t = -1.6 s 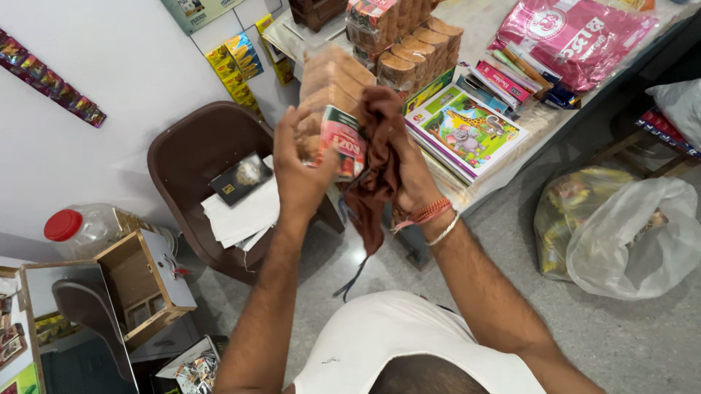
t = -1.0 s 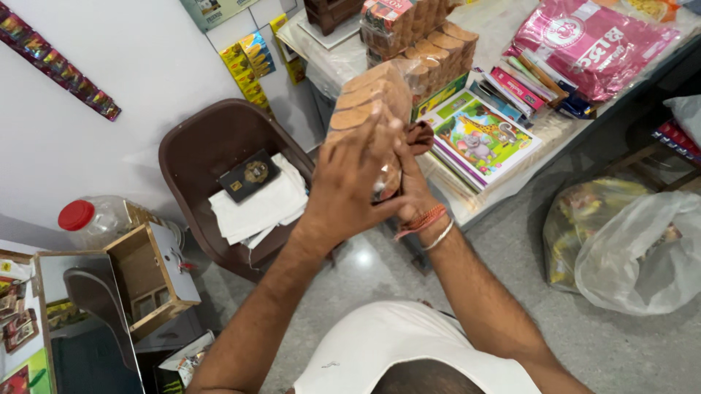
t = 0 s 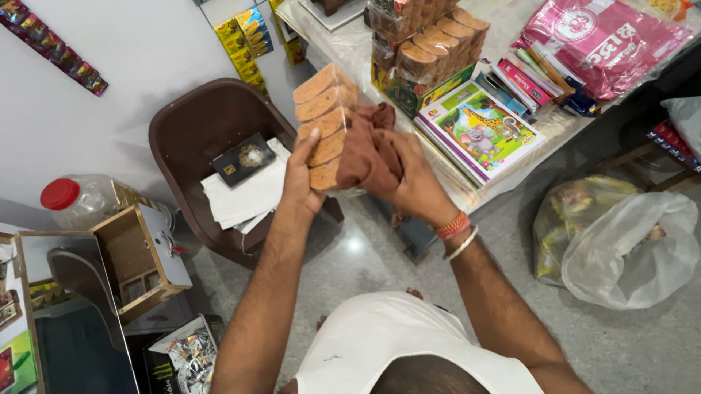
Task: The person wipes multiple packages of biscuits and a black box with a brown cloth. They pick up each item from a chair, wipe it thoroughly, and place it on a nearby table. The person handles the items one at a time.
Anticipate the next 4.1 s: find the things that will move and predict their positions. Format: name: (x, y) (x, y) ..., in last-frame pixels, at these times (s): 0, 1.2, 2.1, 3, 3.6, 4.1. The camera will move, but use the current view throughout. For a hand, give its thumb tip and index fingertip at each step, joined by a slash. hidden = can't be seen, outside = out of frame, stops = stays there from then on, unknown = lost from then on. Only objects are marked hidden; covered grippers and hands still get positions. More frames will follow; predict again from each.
clear-wrapped biscuit package: (326, 127) (330, 137) (347, 161) (429, 116) (482, 30) (477, 5)
brown cloth: (369, 153) (375, 179) (419, 145) (480, 136) (507, 153) (507, 153)
left hand: (316, 132)/(325, 118) (315, 133)/(323, 116) (329, 156)/(341, 136) (415, 108)/(419, 96) (456, 15)/(469, 16) outside
right hand: (367, 182)/(382, 132) (388, 177)/(379, 152) (448, 117)/(435, 105) (492, 134)/(510, 100) (491, 37)/(493, 32) (485, 11)/(486, 15)

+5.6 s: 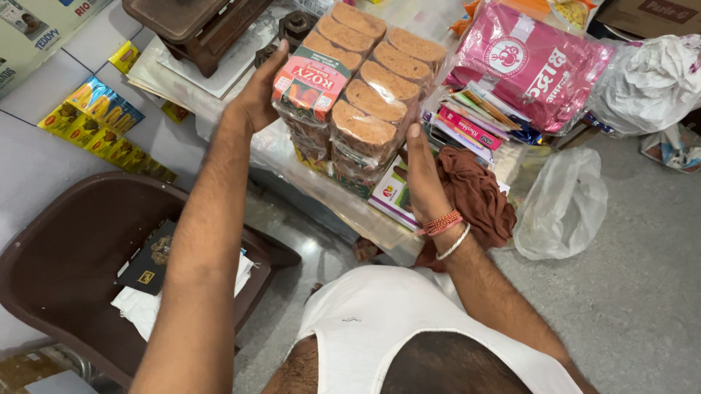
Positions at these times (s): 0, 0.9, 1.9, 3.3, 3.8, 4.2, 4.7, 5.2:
clear-wrapped biscuit package: (388, 93) (384, 95) (382, 98) (365, 51) (345, 53) (347, 67) (399, 32) (415, 17)
green-yellow carton stacked with biscuit packs: (331, 120) (328, 125) (320, 132) (313, 96) (294, 94) (294, 105) (346, 77) (362, 62)
left hand: (282, 46)/(317, 61) (285, 115)/(307, 117) (294, 126)/(307, 123) (284, 72)/(304, 80) (271, 71)/(290, 78) (271, 92)/(287, 99) (311, 55)/(332, 70) (327, 34)/(350, 50)
right hand: (416, 128)/(409, 117) (396, 156)/(383, 152) (407, 148)/(390, 147) (368, 104)/(361, 96) (352, 92)/(345, 90) (347, 119)/(348, 115) (386, 103)/(382, 95) (410, 88)/(401, 76)

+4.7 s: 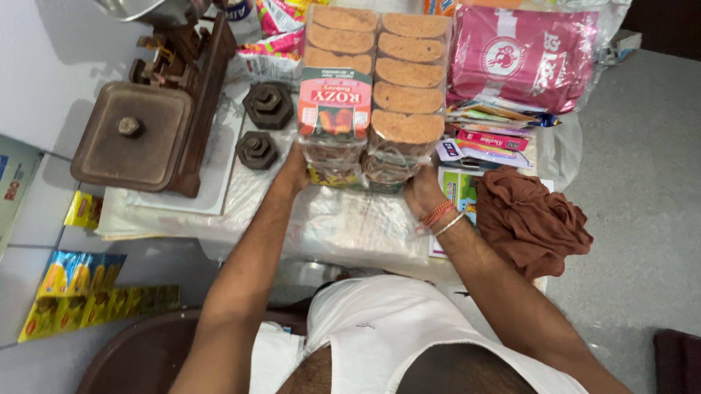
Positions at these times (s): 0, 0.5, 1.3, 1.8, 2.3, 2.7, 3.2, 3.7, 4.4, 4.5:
clear-wrapped biscuit package: (410, 79) (414, 54) (419, 56) (421, 58) (420, 53) (425, 52) (420, 55) (420, 60) (424, 81) (424, 81)
brown cloth: (531, 222) (531, 222) (531, 222) (531, 222) (531, 222) (531, 222) (531, 222) (531, 222) (502, 219) (499, 217)
green-yellow carton stacked with biscuit packs: (356, 137) (365, 118) (369, 118) (370, 118) (370, 116) (371, 113) (371, 112) (371, 111) (327, 102) (327, 102)
left hand: (309, 128)/(332, 131) (317, 100)/(342, 103) (322, 97)/(343, 104) (309, 118)/(330, 113) (313, 121)/(333, 117) (327, 132)/(328, 111) (345, 153)/(322, 121) (345, 153)/(324, 122) (386, 214)/(372, 202) (402, 222)/(389, 210)
right hand: (417, 152)/(404, 142) (428, 123)/(410, 113) (431, 131)/(413, 122) (408, 166)/(414, 153) (405, 159)/(413, 145) (399, 161)/(416, 143) (399, 159)/(417, 141) (399, 162)/(418, 142) (498, 222)/(518, 180) (497, 229)/(514, 186)

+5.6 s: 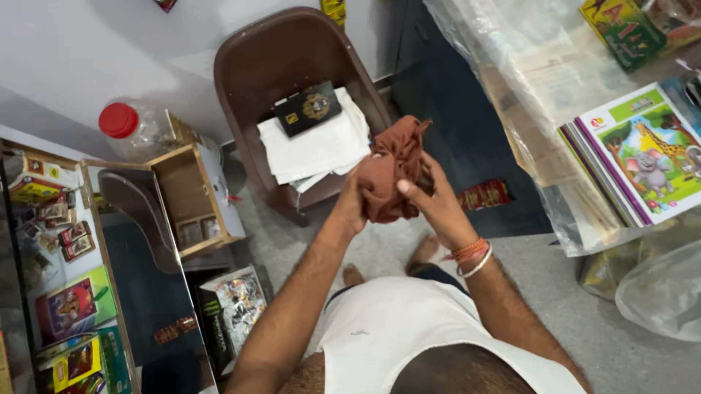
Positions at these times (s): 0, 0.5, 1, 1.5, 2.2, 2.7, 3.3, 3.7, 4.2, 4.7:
brown cloth: (392, 170) (376, 139) (361, 119) (338, 113) (339, 101) (369, 58) (422, 33) (384, 167) (543, 127) (579, 144)
black box with gold emblem: (307, 108) (307, 108) (307, 108) (310, 117) (301, 113) (315, 75) (352, 96) (406, 111) (425, 166) (491, 143)
left hand: (368, 161)/(387, 156) (355, 128)/(353, 125) (298, 128)/(286, 133) (291, 133)/(277, 132) (288, 135)/(270, 119) (297, 99)/(271, 80) (316, 90)/(298, 81) (326, 162)/(322, 153) (386, 201)/(375, 193) (492, 186)/(468, 175)
right hand: (405, 186)/(415, 154) (368, 130)/(367, 115) (360, 103)/(355, 99) (331, 98)/(330, 99) (334, 84)/(332, 75) (373, 48)/(362, 26) (435, 49)/outside (369, 217)/(365, 161) (527, 149)/(561, 101) (560, 182)/(599, 147)

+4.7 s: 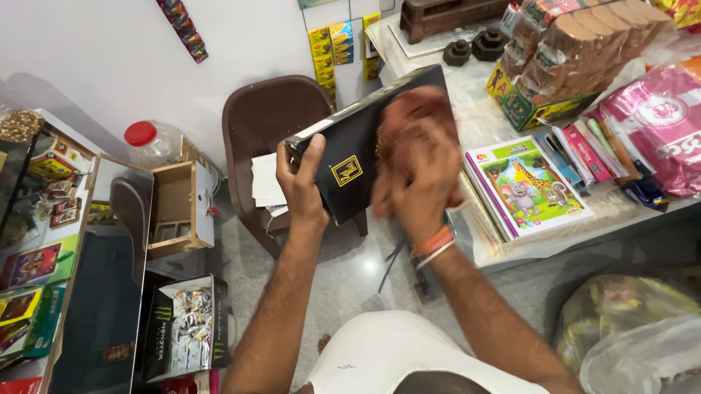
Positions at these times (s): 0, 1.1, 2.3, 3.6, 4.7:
brown cloth: (416, 142) (464, 184) (454, 190) (444, 231) (380, 208)
black box with gold emblem: (367, 144) (385, 197) (368, 183) (416, 180) (386, 116)
left hand: (318, 142)/(312, 139) (371, 200)/(355, 164) (312, 172)/(309, 151) (337, 167)/(353, 169) (318, 150)/(311, 152)
right hand: (397, 167)/(409, 133) (447, 160)/(449, 149) (436, 178)/(440, 153) (419, 190)/(439, 156) (407, 174)/(410, 153)

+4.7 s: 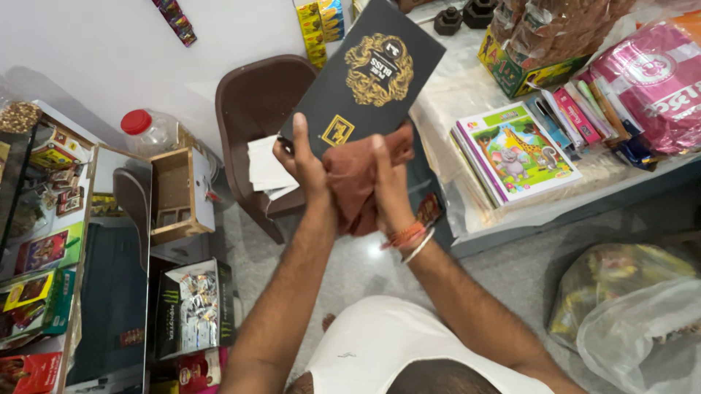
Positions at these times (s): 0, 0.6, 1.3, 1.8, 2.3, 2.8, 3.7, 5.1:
brown cloth: (361, 177) (403, 167) (369, 161) (407, 116) (382, 157) (407, 139) (375, 130) (367, 197)
black box with gold emblem: (365, 85) (363, 102) (326, 80) (325, 85) (322, 95) (335, 119) (328, 159) (295, 134)
left hand: (296, 121)/(292, 124) (331, 137)/(346, 138) (337, 134)/(359, 131) (366, 149)/(352, 123) (354, 151)/(368, 149) (337, 149)/(265, 114) (357, 183)/(333, 131) (276, 127)/(275, 99)
right hand: (385, 141)/(391, 122) (404, 138)/(402, 131) (378, 140)/(421, 122) (422, 88)/(437, 76) (380, 138)/(408, 113) (382, 148)/(421, 102) (347, 164)/(358, 91) (346, 186)/(358, 122)

